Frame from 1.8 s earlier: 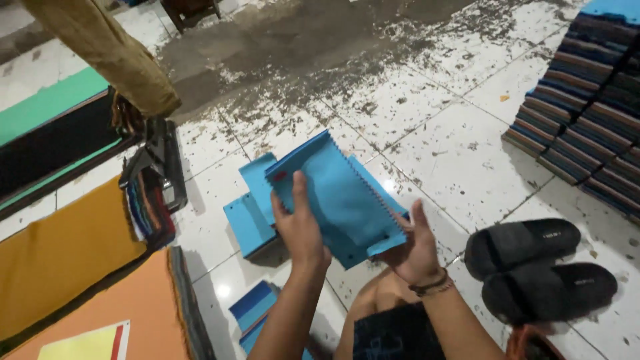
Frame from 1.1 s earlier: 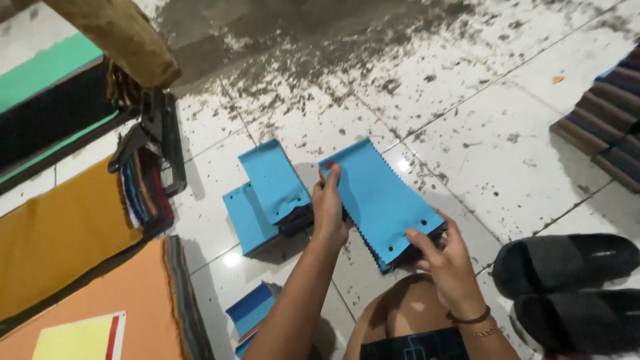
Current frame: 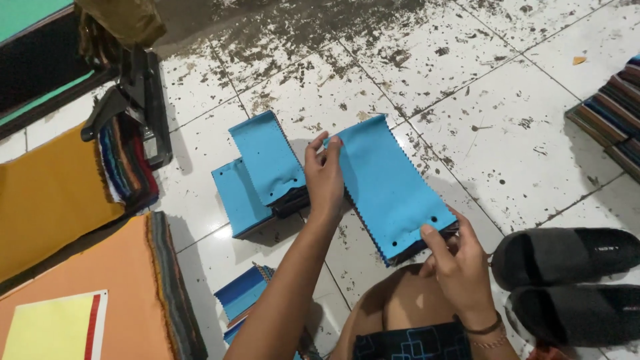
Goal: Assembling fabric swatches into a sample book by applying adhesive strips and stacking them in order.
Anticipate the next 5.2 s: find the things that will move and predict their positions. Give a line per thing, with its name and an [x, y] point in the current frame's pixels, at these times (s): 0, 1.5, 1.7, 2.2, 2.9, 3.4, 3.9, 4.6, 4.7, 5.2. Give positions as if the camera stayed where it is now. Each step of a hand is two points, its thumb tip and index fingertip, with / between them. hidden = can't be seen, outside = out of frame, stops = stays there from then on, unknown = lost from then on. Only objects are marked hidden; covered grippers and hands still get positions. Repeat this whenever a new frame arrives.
blue swatch bundle with red label: [389, 188] [382, 171] [387, 176] stops
blue fabric swatch stack: [246, 312] [246, 312] [246, 312] [246, 312] [266, 347] [261, 356] outside [247, 333] stops
left hand: [332, 138]/[329, 132] [347, 164]/[323, 159] [342, 197]/[320, 177] outside/[232, 355] [231, 349]/[227, 329] [232, 346]/[225, 332] [233, 344]/[235, 330] [205, 345]/[211, 325] [212, 344]/[216, 323] [208, 345]/[210, 322]
right hand: [425, 228]/[438, 206] [429, 194]/[429, 172] [433, 206]/[437, 183] [300, 338]/[294, 311] [265, 338]/[275, 307] [255, 350]/[266, 311] [246, 338]/[264, 308] [231, 297]/[250, 279] [236, 297]/[250, 279] [225, 300]/[247, 266]

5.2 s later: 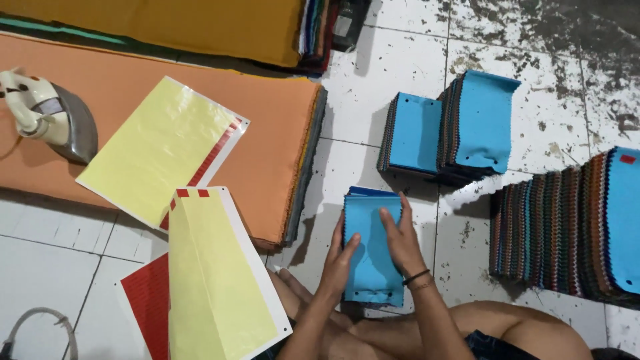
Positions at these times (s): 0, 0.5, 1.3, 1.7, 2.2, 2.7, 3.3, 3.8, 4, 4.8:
blue fabric swatch stack: [373, 248] [372, 246] [379, 269] [377, 271] [376, 280] [377, 281] [375, 275] [376, 274] [377, 276] [378, 267]
large red and yellow sticker sheet: [205, 282] [205, 282] [205, 282] [205, 282] [205, 282] [205, 282] [205, 282] [205, 282] [205, 282] [193, 317]
left hand: [356, 233]/[342, 213] [358, 234]/[340, 215] [344, 241]/[345, 235] [346, 220]/[350, 218] [344, 213]/[349, 210] [345, 223]/[338, 203] [337, 212]/[339, 205] [357, 225]/[350, 210] [358, 231]/[350, 212] outside/[173, 354]
right hand: [385, 209]/[401, 193] [380, 206]/[402, 184] [388, 257]/[410, 248] [379, 225]/[370, 206] [381, 241]/[364, 224] [379, 243]/[364, 222] [366, 242]/[365, 217] [377, 219]/[369, 205] [379, 219]/[373, 205] [261, 312]/[271, 295]

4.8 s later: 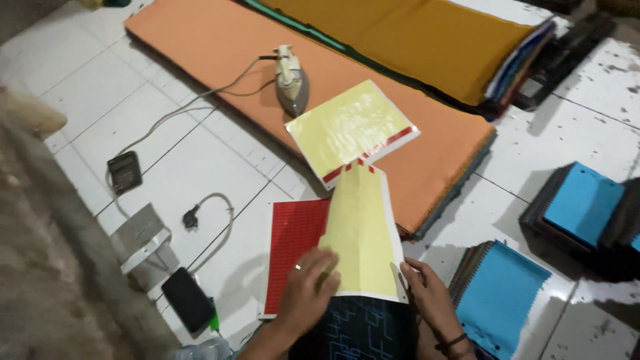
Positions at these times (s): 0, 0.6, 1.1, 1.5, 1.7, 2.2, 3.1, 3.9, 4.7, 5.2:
yellow sticker sheet with red strip: [352, 130] [347, 129] [314, 114] [302, 96] [356, 234] [381, 245] [373, 237] [373, 228] [377, 243] [373, 243]
large red and yellow sticker sheet: [338, 245] [356, 245] [336, 244] [289, 257] stops
left hand: [335, 273]/[337, 254] [317, 164]/[318, 173] [294, 110]/[291, 111] [259, 106]/[280, 71] [310, 172]/[327, 162] [325, 184]/[323, 155] [346, 320]/[352, 288] [334, 309]/[330, 309] [348, 313]/[351, 320] [344, 312]/[355, 301]
right hand: [404, 263]/[403, 261] [428, 278]/[434, 278] [395, 272]/[396, 269] [426, 282]/[424, 272] [491, 304]/[421, 289] [407, 319]/[409, 305] [348, 321]/[347, 302] [349, 323]/[349, 304] [355, 326]/[360, 317] [352, 325]/[360, 309]

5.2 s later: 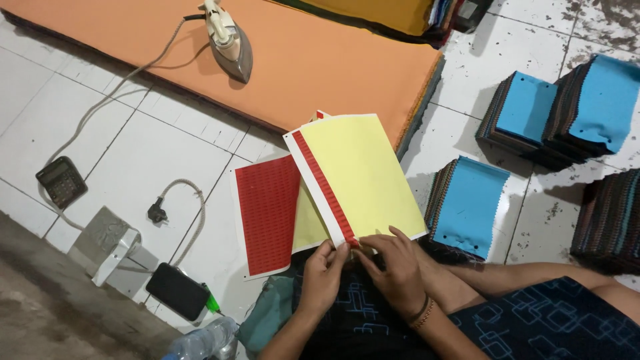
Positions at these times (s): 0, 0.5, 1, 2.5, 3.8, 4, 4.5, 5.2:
small red adhesive labels: [353, 242] [354, 243] hidden [492, 181] [477, 181] [472, 180] [480, 184] [480, 181]
left hand: [346, 245]/[353, 234] [349, 244]/[357, 242] [345, 240]/[354, 249] [476, 156]/[476, 150] [473, 150]/[471, 146] [473, 150]/[472, 141] [474, 153]/[476, 149] [464, 152]/[468, 146]
right hand: [356, 256]/[361, 238] [357, 254]/[371, 225] [360, 257]/[373, 233] [496, 159]/[492, 166] [478, 155]/[477, 164] [475, 159]/[479, 163] [491, 154]/[482, 162] [489, 156]/[483, 160]

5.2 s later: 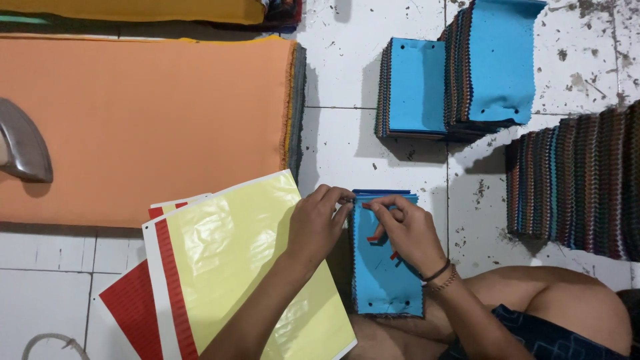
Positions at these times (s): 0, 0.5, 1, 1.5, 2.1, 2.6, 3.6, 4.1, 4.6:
small red adhesive labels: [377, 242] [379, 239] [374, 237] [375, 252] [386, 240] [384, 232] [391, 249] [389, 242] [382, 238]
left hand: [348, 207]/[350, 195] [355, 203]/[354, 192] [353, 203]/[350, 196] [352, 202]/[350, 198] [369, 241]/[356, 241] [354, 194]/[355, 189] [358, 217]/[361, 211] [350, 194]/[352, 181] [347, 189]/[347, 179]
right hand: [376, 206]/[374, 204] [370, 202]/[370, 202] [368, 205]/[370, 203] [372, 211]/[364, 205] [371, 208]/[375, 198] [371, 201]/[374, 189] [385, 212]/[393, 201] [378, 210]/[384, 199] [374, 201]/[378, 192]

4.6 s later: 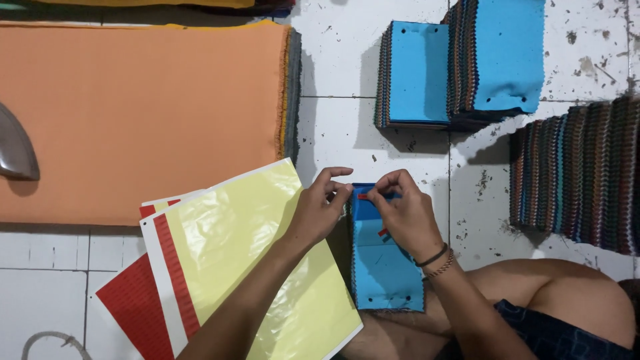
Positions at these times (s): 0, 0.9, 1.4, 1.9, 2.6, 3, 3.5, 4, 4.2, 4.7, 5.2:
small red adhesive labels: [384, 234] [397, 228] [382, 232] [363, 194] [383, 212] [396, 225] [370, 198] [364, 196] [363, 196] [363, 197] hidden
left hand: [348, 184]/[348, 173] [361, 212]/[366, 195] [365, 220]/[366, 210] [358, 212]/[353, 192] [361, 205]/[361, 198] [357, 210]/[366, 197] [373, 248]/[368, 243] [358, 226]/[359, 219] [358, 227]/[358, 221] [357, 202]/[351, 190] [366, 202]/[365, 197]
right hand: [376, 196]/[380, 187] [387, 192]/[401, 179] [373, 195]/[377, 176] [373, 192]/[374, 172] [375, 206]/[384, 185] [413, 192]/[418, 178] [379, 199]/[395, 182] [373, 197]/[381, 179] [373, 197]/[379, 180] [372, 199]/[379, 177] [381, 212]/[385, 181]

